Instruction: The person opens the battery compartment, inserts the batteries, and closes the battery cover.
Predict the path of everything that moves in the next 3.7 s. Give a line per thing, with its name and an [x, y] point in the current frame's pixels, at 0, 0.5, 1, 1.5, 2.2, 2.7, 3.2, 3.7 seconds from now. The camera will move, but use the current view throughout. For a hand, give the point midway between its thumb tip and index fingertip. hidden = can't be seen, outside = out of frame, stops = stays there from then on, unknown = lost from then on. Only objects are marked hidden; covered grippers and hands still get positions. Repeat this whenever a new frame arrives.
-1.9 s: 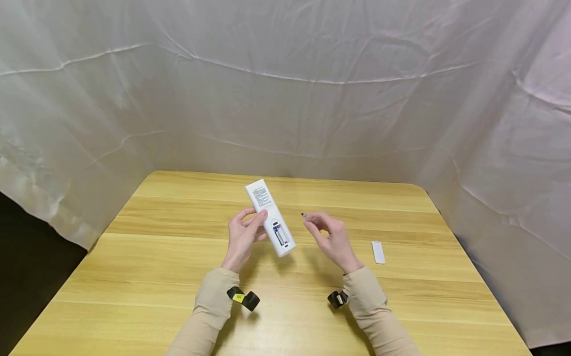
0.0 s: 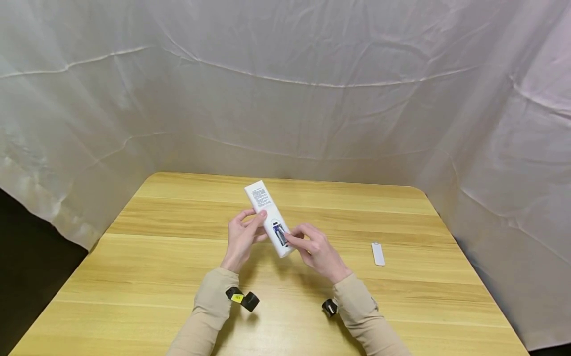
right hand: [291, 241] [288, 241] [287, 241] [287, 239] [287, 240] [288, 240] [288, 240] [301, 232]

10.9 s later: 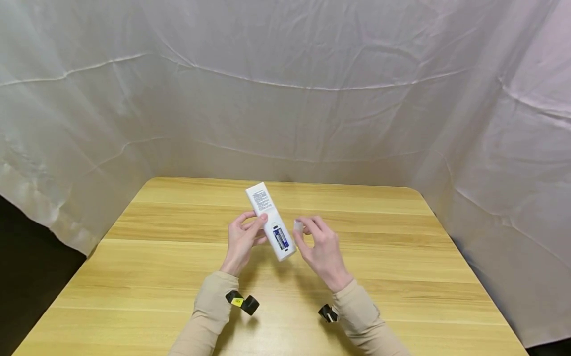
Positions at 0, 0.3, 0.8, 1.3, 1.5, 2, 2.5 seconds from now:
white battery cover: [299, 229] [294, 232] [289, 235] [286, 238] stops
right hand: [297, 226] [291, 230] [285, 234] [283, 237] stops

